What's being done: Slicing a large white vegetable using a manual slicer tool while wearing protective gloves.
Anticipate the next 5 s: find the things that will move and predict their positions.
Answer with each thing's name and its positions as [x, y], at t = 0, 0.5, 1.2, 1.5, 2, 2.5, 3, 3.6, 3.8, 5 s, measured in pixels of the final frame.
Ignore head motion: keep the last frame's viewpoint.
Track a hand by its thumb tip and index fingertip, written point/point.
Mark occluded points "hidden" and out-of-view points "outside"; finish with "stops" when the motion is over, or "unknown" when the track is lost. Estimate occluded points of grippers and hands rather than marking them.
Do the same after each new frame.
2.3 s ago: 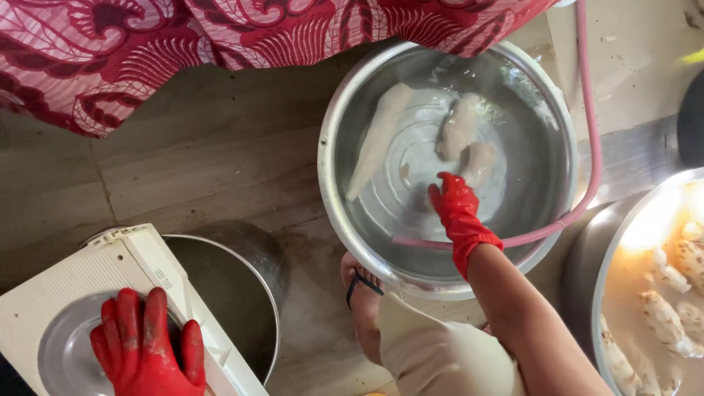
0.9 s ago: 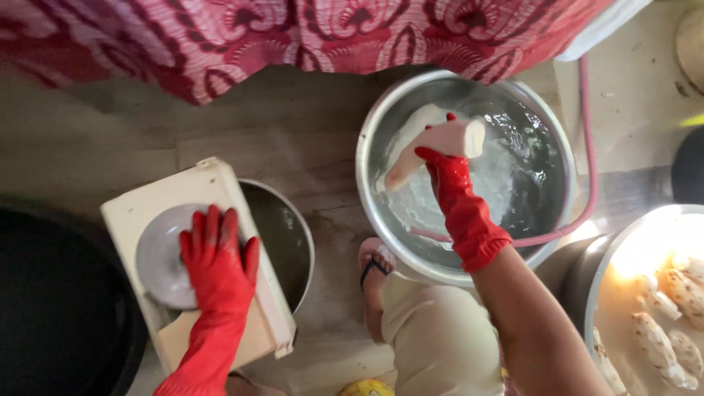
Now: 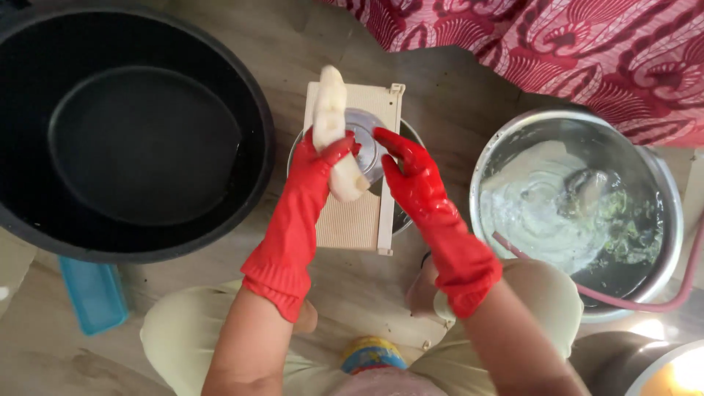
large peeled white vegetable: [333, 134] [331, 147] [329, 120] [327, 122] [328, 121] [327, 119] [329, 113] [326, 119] [328, 168] [326, 122]
cream slicer with metal disc: [352, 167] [339, 155] stops
left hand: [353, 142]/[339, 126] [360, 180]/[327, 157] [352, 144]/[325, 135] [353, 145]/[329, 140] [354, 148]/[333, 141] [354, 144]/[328, 137] [354, 141]/[331, 134] [349, 144]/[332, 144] [358, 183]/[336, 176] [353, 144]/[333, 137]
right hand: [384, 158]/[380, 134] [360, 159]/[390, 145] [358, 152]/[391, 140] stops

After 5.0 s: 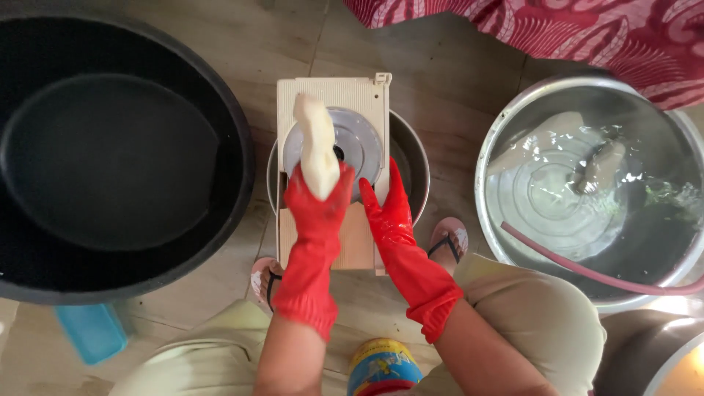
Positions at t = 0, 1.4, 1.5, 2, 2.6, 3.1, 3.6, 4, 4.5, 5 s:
large peeled white vegetable: [318, 146] [314, 188] [315, 165] [315, 177] [313, 158] [314, 163] [314, 180] [312, 172] [310, 151] [314, 133]
left hand: [350, 167]/[327, 162] [350, 204]/[325, 197] [351, 187]/[324, 180] [346, 196]/[325, 196] [347, 179]/[322, 174] [346, 186]/[319, 176] [345, 198]/[323, 193] [344, 192]/[323, 187] [346, 176]/[322, 169] [347, 160]/[323, 155]

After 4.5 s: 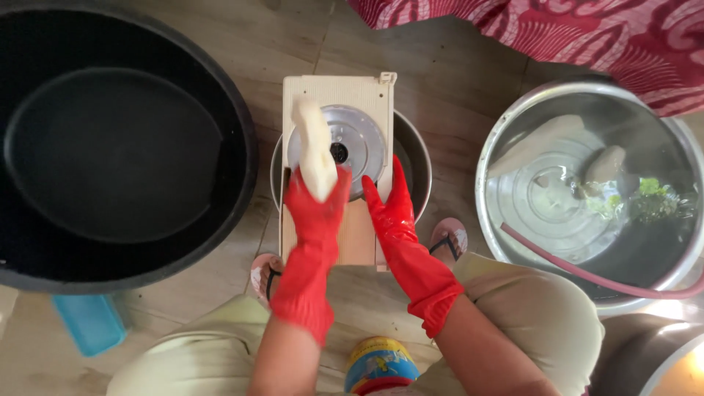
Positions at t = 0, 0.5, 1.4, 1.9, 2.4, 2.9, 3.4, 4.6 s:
large peeled white vegetable: [315, 150] [319, 132] [317, 134] [299, 139] [309, 145] [305, 144] [303, 150] [301, 148]
cream slicer with metal disc: [338, 171] [341, 173] [339, 170] [332, 173] [331, 163] [328, 159] [329, 176] [329, 177]
thin white vegetable slices: hidden hidden hidden hidden hidden hidden [411, 169] [421, 181]
left hand: [350, 174]/[326, 168] [351, 159]/[327, 154] [352, 158]/[327, 152] [331, 164]/[291, 134] [336, 176]/[295, 144] [331, 175]/[292, 142] [332, 182]/[290, 152] [332, 179]/[287, 152]
right hand: [364, 176]/[398, 160] [364, 175]/[398, 161] [367, 175]/[401, 159] [392, 177]/[388, 170] [360, 148]/[366, 137] [355, 158]/[366, 143] [399, 165]/[420, 157] [420, 175]/[436, 172]

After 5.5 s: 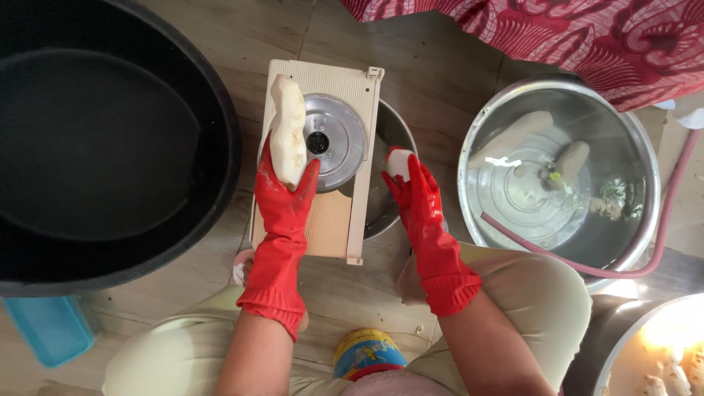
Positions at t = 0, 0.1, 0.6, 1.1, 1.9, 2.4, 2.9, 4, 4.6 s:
large peeled white vegetable: [288, 133] [289, 132] [294, 136] [306, 150] [312, 114] [312, 110] [307, 104] [299, 126] [300, 151]
left hand: [320, 162]/[275, 134] [320, 161]/[273, 134] [321, 169]/[279, 123] [333, 166]/[294, 141] [338, 138]/[297, 112] [338, 132]/[301, 105] [336, 124]/[296, 100] [327, 138]/[285, 118] [327, 158]/[285, 140]
right hand: [413, 162]/[416, 156] [410, 165]/[415, 153] [333, 172]/[379, 154] [343, 164]/[387, 149] [346, 167]/[388, 152] [346, 165]/[389, 150] [349, 168]/[388, 151] [354, 170]/[390, 152] [354, 172]/[391, 152]

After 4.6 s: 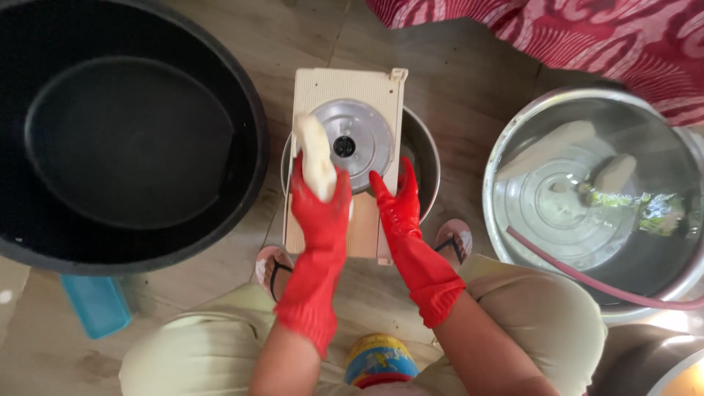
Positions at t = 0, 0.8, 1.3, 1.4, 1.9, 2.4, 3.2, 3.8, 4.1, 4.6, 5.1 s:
large peeled white vegetable: [318, 161] [315, 133] [317, 144] [317, 116] [316, 126] [317, 140] [319, 140] [305, 133] [291, 194] [328, 235] [335, 232]
left hand: [343, 168]/[304, 149] [341, 142]/[302, 124] [344, 153]/[305, 133] [345, 134]/[304, 114] [342, 141]/[306, 120] [344, 148]/[308, 131] [344, 149]/[308, 133] [320, 126]/[286, 119] [272, 185]/[240, 184] [335, 257]/[320, 222] [341, 261]/[333, 228]
right hand: [370, 182]/[411, 163] [370, 177]/[409, 161] [371, 179]/[410, 164] [370, 181]/[410, 163] [370, 184]/[411, 165] [372, 179]/[410, 164] [371, 176]/[411, 162] [364, 182]/[404, 152] [344, 205]/[349, 177] [353, 205]/[348, 182] [356, 180]/[398, 166]

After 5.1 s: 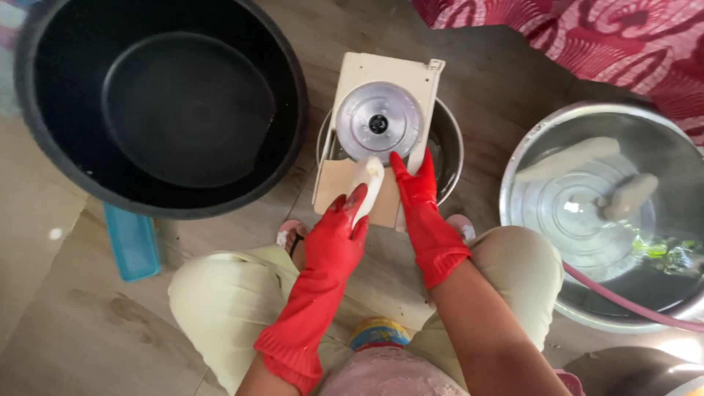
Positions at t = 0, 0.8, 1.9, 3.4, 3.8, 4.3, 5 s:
large peeled white vegetable: [364, 192] [373, 151] [369, 168] [367, 185] [369, 161] [371, 158] [360, 199]
left hand: [365, 219]/[363, 188] [374, 183]/[377, 155] [370, 193]/[373, 166] [368, 209]/[372, 183] [371, 187]/[372, 157] [372, 187]/[374, 159] [359, 224]/[361, 198]
right hand: [388, 151]/[426, 147] [400, 143]/[428, 146] stops

